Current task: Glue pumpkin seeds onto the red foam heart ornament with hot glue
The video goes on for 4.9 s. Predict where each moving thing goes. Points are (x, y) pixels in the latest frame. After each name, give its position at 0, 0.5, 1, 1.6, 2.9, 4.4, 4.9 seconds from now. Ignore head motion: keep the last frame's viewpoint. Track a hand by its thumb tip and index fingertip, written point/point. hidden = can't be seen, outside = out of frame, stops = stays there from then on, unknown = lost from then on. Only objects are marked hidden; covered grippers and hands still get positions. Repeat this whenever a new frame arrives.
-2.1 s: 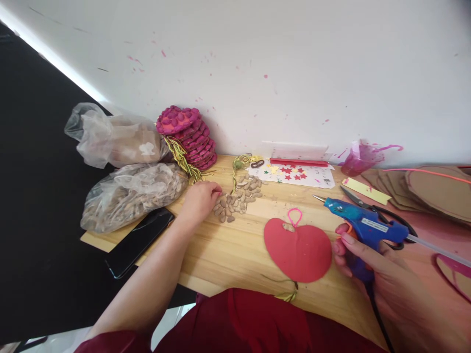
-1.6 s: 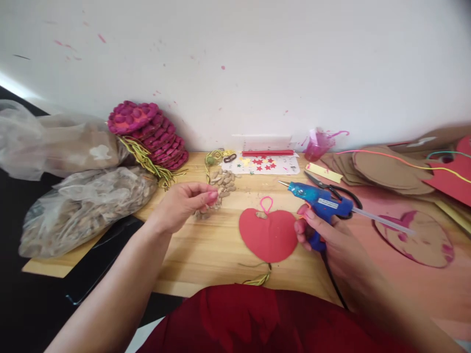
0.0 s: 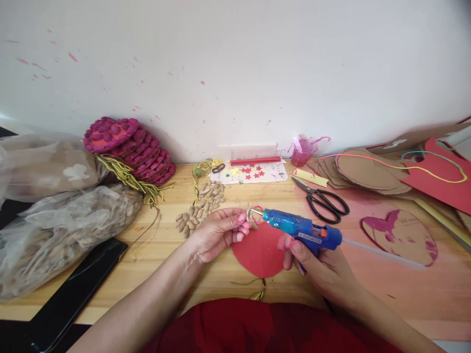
blue hot glue gun: (304, 229) (303, 229) (303, 228) (302, 228) (299, 235) (297, 218) (294, 218)
tan pumpkin seed: (249, 214) (249, 214) (248, 213) (248, 213) (245, 211) (238, 220) (242, 221)
left hand: (248, 217)/(249, 219) (250, 217)/(249, 221) (250, 217)/(249, 221) (248, 218)/(249, 216) (244, 213)/(242, 213) (232, 219)/(239, 222) (239, 221)/(242, 226)
right hand: (290, 240)/(291, 259) (289, 240)/(290, 262) (290, 239)/(291, 262) (290, 241)/(290, 261) (287, 246)/(287, 262) (286, 224)/(280, 234) (282, 225)/(277, 232)

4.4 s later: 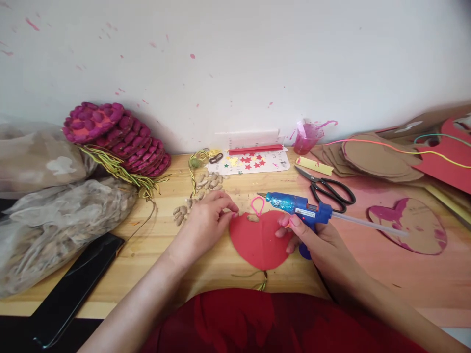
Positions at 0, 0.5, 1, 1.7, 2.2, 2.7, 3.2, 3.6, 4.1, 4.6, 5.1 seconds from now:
left hand: (232, 211)/(239, 214) (239, 214)/(242, 218) (236, 215)/(242, 218) (234, 212)/(240, 213) (237, 212)/(241, 215) (234, 213)/(240, 216) (234, 213)/(241, 216) (236, 213)/(243, 212) (235, 213)/(243, 204) (235, 219)/(246, 218) (237, 230)/(243, 224)

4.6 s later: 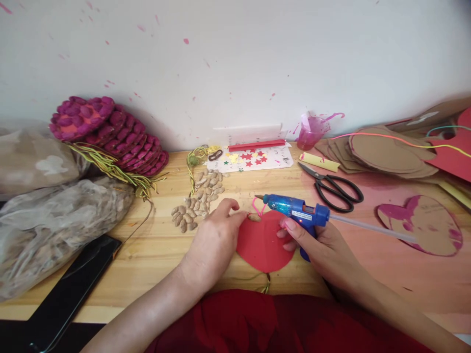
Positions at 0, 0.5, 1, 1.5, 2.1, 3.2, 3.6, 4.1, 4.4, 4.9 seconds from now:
blue hot glue gun: (297, 210) (298, 212) (305, 207) (306, 207) (305, 207) (304, 207) (306, 206) stops
left hand: (235, 220)/(247, 218) (238, 231)/(244, 224) (199, 183)/(202, 190) (185, 171)/(192, 184) (179, 223)/(178, 213) (168, 223)/(172, 218) (171, 224)/(175, 221) (178, 213)/(177, 218) (191, 190)/(198, 189) (200, 186)/(206, 189)
right hand: (286, 220)/(281, 227) (284, 220)/(282, 224) (290, 214)/(286, 222) (290, 216)/(287, 223) (288, 216)/(286, 222) (288, 216)/(285, 222) (291, 217)/(286, 224) stops

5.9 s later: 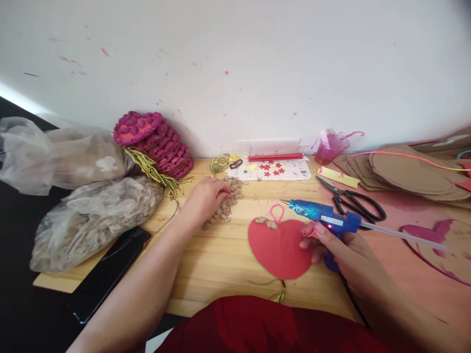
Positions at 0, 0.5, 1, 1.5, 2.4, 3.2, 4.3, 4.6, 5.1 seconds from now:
blue hot glue gun: (327, 217) (327, 217) (326, 216) (327, 217) (354, 232) (333, 237) (332, 237) (331, 237) (337, 236)
tan pumpkin seed: hidden hidden hidden hidden (272, 198) (270, 204) (269, 204) (270, 205) (273, 208)
left hand: (226, 192)/(228, 195) (228, 190)/(231, 192) (240, 193)/(239, 199) (241, 200)/(241, 203) (273, 202)/(264, 204) (272, 208)/(266, 209) (271, 208)/(266, 209) (273, 209)/(266, 209) (275, 211)/(270, 211)
right hand: (314, 226)/(307, 232) (312, 225)/(306, 232) (312, 225)/(305, 232) (312, 224)/(306, 233) (340, 241)/(321, 248) (320, 249)/(313, 263) (317, 246)/(310, 259) (317, 247)/(312, 262) (322, 247)/(314, 261)

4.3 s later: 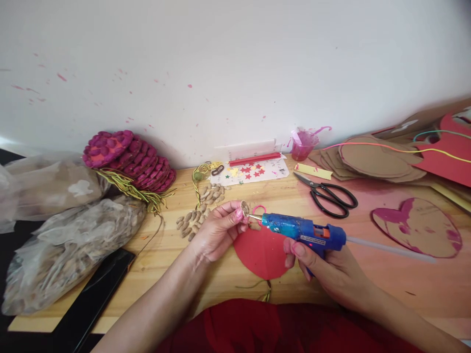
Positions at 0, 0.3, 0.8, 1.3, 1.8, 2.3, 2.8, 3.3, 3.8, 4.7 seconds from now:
blue hot glue gun: (305, 231) (304, 232) (310, 230) (310, 232) (310, 231) (311, 229) (310, 228) (310, 228) (311, 225) (319, 209)
tan pumpkin seed: (245, 208) (246, 209) (249, 211) (253, 218) (253, 218) (253, 218) (252, 217) (253, 216) (248, 211) (273, 224)
left hand: (245, 212)/(244, 213) (247, 213)/(243, 213) (250, 215)/(248, 214) (253, 220)/(252, 217) (253, 219)/(252, 217) (253, 220)/(252, 217) (252, 218)/(251, 217) (253, 218)/(252, 217) (248, 212)/(246, 211) (267, 227)/(272, 227)
right hand: (291, 243)/(289, 256) (291, 244)/(291, 258) (296, 243)/(293, 257) (296, 243)/(293, 256) (296, 245)/(291, 255) (298, 243)/(294, 257) (296, 241)/(293, 257) (295, 241)/(291, 255) (296, 233)/(291, 244) (306, 216)/(297, 223)

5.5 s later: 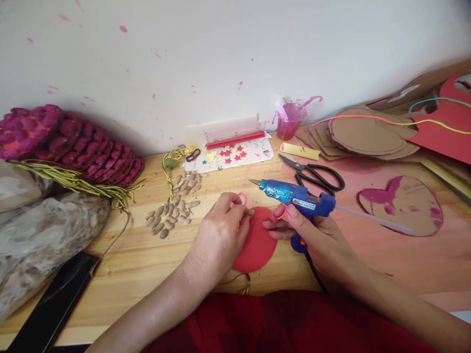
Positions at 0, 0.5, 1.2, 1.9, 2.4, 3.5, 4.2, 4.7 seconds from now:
left hand: (244, 216)/(250, 215) (244, 214)/(250, 216) (241, 210)/(247, 209) (244, 213)/(246, 220) (245, 213)/(247, 218) (234, 236)/(258, 215) (242, 241)/(252, 208) (176, 190)/(182, 181)

